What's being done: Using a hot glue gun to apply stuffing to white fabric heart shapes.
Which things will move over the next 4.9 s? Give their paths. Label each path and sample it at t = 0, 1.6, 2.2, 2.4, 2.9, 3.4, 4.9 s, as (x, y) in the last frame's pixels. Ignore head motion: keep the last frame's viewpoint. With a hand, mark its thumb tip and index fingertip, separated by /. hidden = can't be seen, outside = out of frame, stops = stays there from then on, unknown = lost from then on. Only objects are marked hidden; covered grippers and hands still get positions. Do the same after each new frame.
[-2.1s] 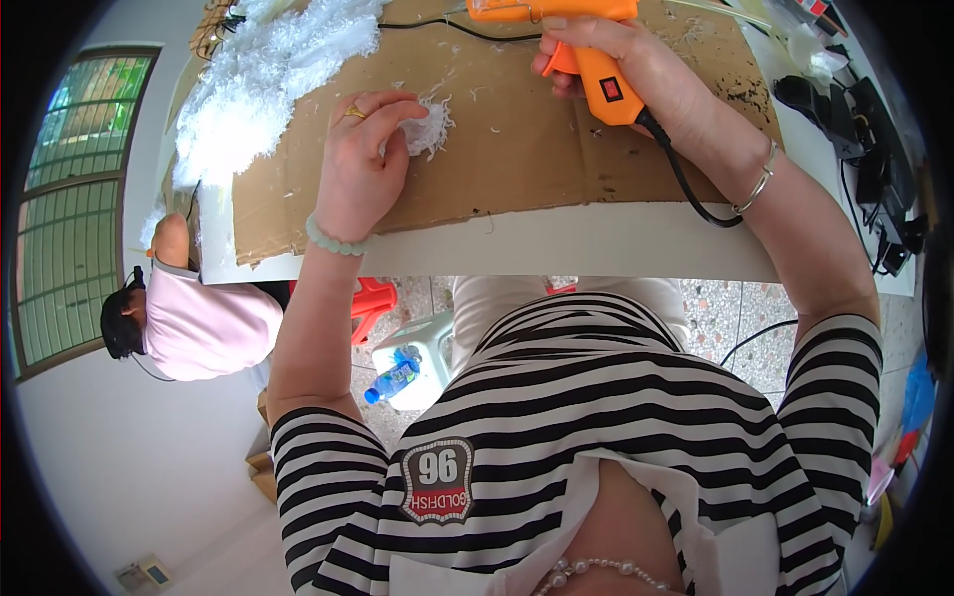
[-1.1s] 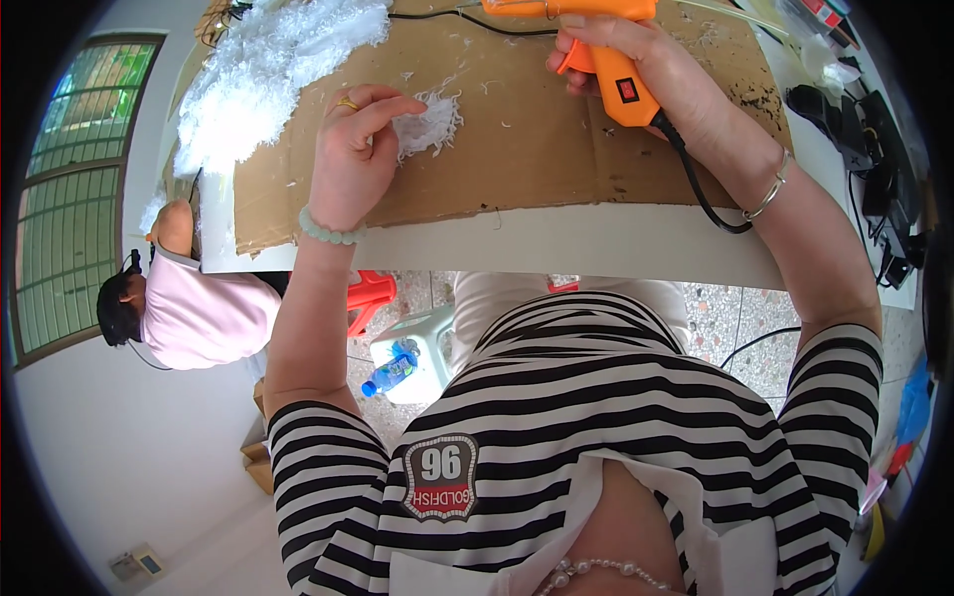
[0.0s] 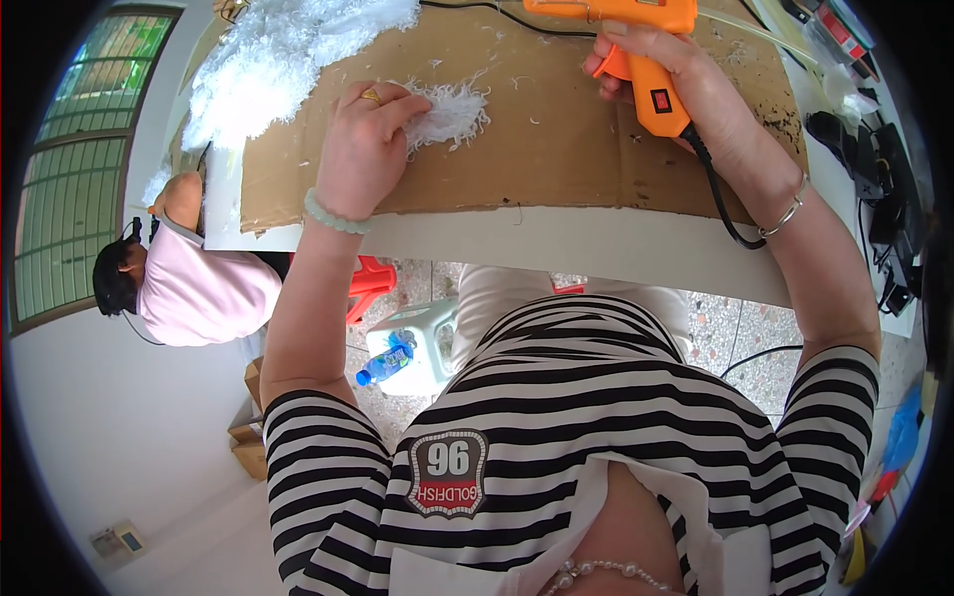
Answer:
folded fluffy white fabric piece: (440, 115) (459, 79) (463, 79) (454, 79) (461, 73) (463, 71) (449, 106)
left hand: (380, 118)/(416, 100) (389, 79)/(393, 66) (384, 85)/(404, 64) (361, 82)/(369, 60) (407, 93)/(406, 89) (420, 100)/(414, 90) (321, 106)/(320, 80)

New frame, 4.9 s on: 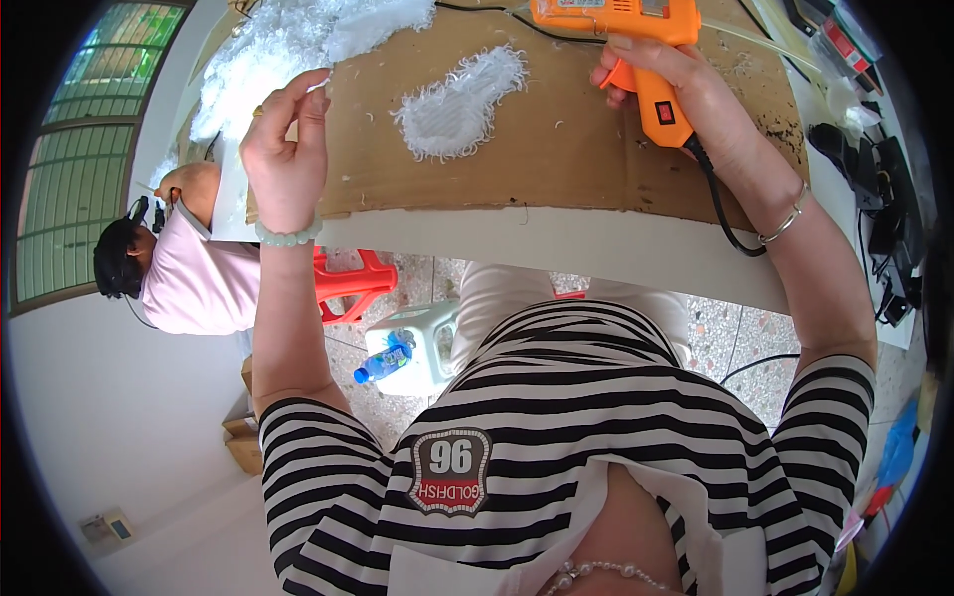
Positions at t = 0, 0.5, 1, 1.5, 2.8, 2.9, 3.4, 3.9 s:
folded fluffy white fabric piece: (459, 104) (466, 100) (468, 99) (406, 49) (214, 71) (205, 72) hidden hidden
white fabric heart: hidden (376, 14) (376, 14) (376, 14) (376, 14) (376, 14) (389, 11) outside
left hand: (333, 98)/(334, 73) (439, 134)/(415, 107) (447, 135)/(429, 64) (391, 92)/(377, 54) (228, 77)/(218, 80) (209, 79)/(202, 83) (382, 9)/outside outside
right hand: (615, 39)/(600, 63) (617, 34)/(602, 57) (617, 37)/(604, 55) (622, 33)/(609, 53) (648, 42)/(641, 68) (643, 40)/(635, 68) (627, 33)/(615, 58) (614, 32)/(602, 59)

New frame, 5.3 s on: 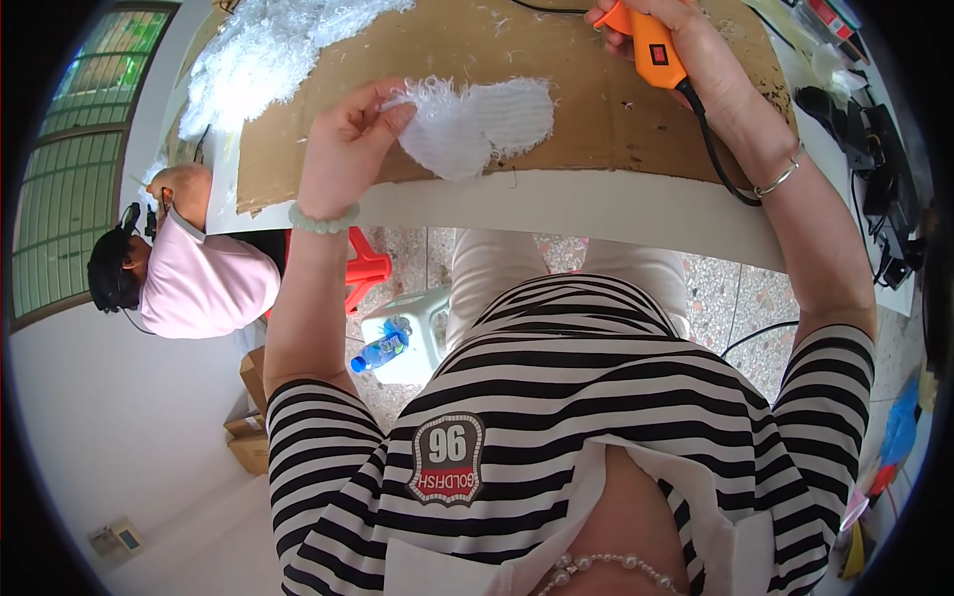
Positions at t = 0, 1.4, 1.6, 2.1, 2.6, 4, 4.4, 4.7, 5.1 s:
orange hot glue gun: (648, 33) outside outside outside (721, 7) (746, 29) (744, 30) (744, 24) (737, 16)
white fabric heart: (474, 125) (458, 101) (465, 97) (469, 105) stops
clear plastic heart sheet: hidden hidden hidden hidden outside (450, 108) (462, 107) stops
left hand: (406, 115)/(403, 92) (511, 159)/(505, 93) (519, 146)/(527, 85) outside outside (373, 145)/(386, 120) (391, 137)/(412, 108) (395, 138)/(414, 110) (398, 140)/(416, 112)
right hand: outside (621, 0)/(608, 14) outside/(617, 5) outside (705, 8)/(680, 9) (724, 6)/(702, 5) (723, 7)/(703, 5) (728, 10)/(705, 9) (734, 15)/(707, 17)

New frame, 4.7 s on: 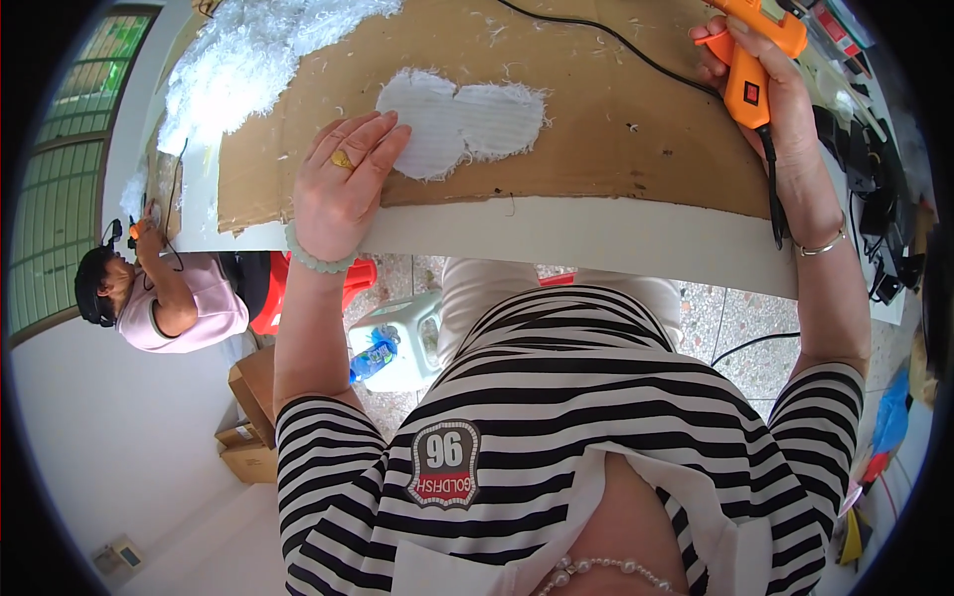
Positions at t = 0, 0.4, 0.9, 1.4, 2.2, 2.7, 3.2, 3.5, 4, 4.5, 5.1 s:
orange hot glue gun: (753, 40) (746, 31) (748, 31) (749, 32) (754, 33) (621, 32) (612, 71) (619, 73) (638, 81) (639, 81) (587, 76)
left hand: (380, 157)/(401, 128) (384, 159)/(402, 130) (384, 155)/(403, 124) (387, 161)/(408, 132) (457, 183)/(454, 147) (491, 210)/(470, 157) stops
right hand: (738, 25)/(712, 22) (743, 29)/(714, 30) (743, 29)/(715, 29) (745, 28)/(718, 27) (742, 28)/(713, 27) (632, 62)/(612, 68) (610, 102)/(610, 101) (620, 118)/(613, 102) (638, 130)/(634, 115) (637, 129)/(633, 107) (585, 121)/(590, 97)

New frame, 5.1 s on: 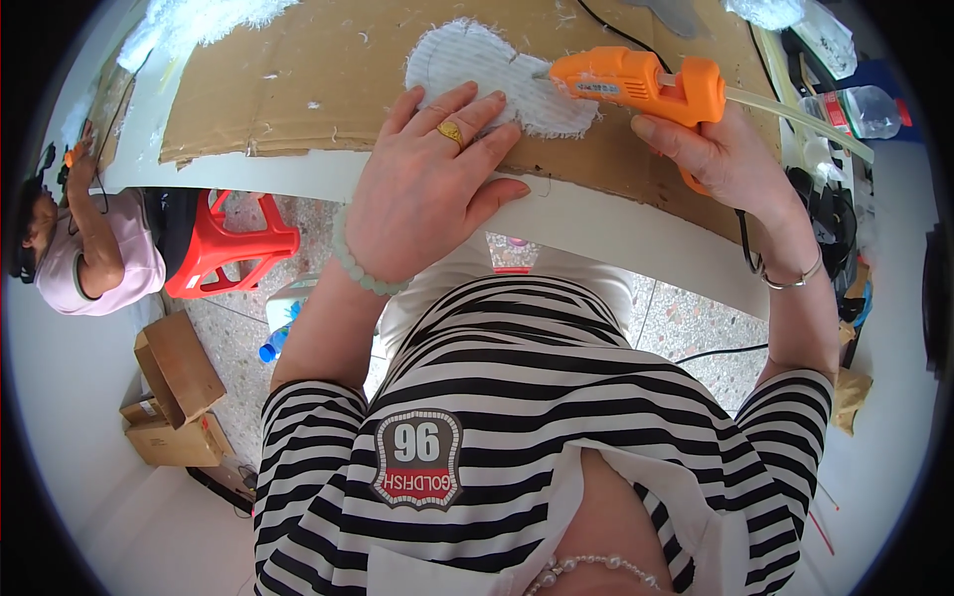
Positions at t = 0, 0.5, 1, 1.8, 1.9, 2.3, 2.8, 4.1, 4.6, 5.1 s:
orange hot glue gun: (648, 89) (622, 68) (597, 46) (555, 24) (552, 24) (546, 23) (543, 22) (533, 25) (535, 24) (544, 9)
right hand: (639, 127)/(638, 107) (613, 109)/(618, 88) (590, 86)/(599, 75) (546, 62)/(556, 50) (544, 61)/(557, 51) (537, 62)/(548, 57) (532, 62)/(540, 58) (525, 65)/(537, 64) (524, 65)/(530, 59) (528, 41)/(544, 49)

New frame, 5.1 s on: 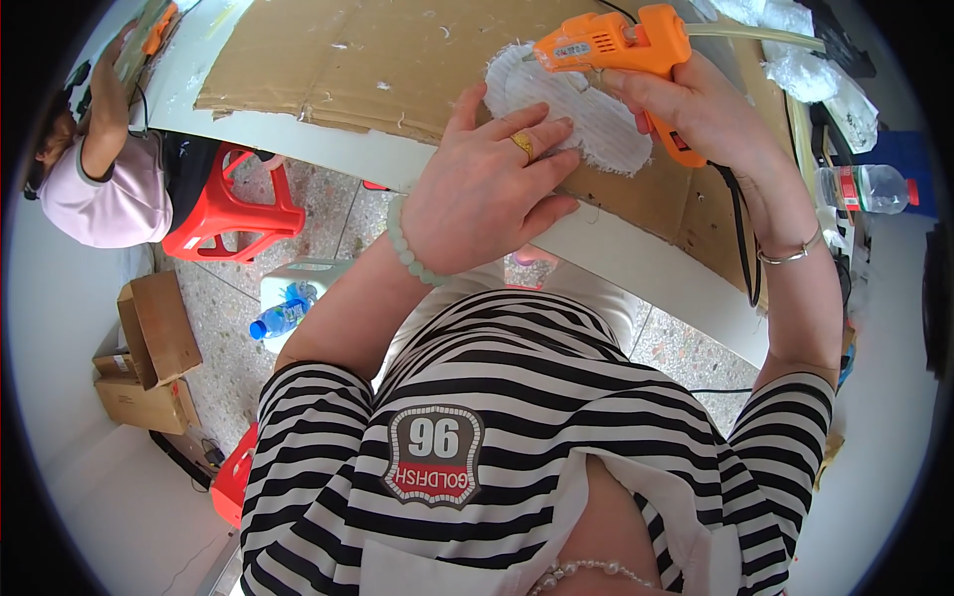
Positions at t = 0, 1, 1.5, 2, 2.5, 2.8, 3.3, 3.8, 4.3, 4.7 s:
orange hot glue gun: (626, 52) (620, 75) (701, 105) (697, 109) stops
left hand: (563, 204)/(566, 162) (564, 203)/(569, 162) (551, 193)/(560, 154) (542, 178)/(557, 145) (510, 13)/(513, 8) (542, 40)/(548, 33) (525, 47)/(538, 49) (525, 44)/(556, 39) (514, 55)/(540, 64) (518, 69)/(562, 73)
right hand: (609, 78)/(614, 86) (619, 96)/(617, 97) (702, 93)/(658, 100) (699, 107)/(660, 107) (692, 106)/(649, 106) (693, 102)/(649, 105) (692, 103)/(652, 107) (691, 102)/(651, 107) (690, 102)/(648, 93) (690, 102)/(648, 95)

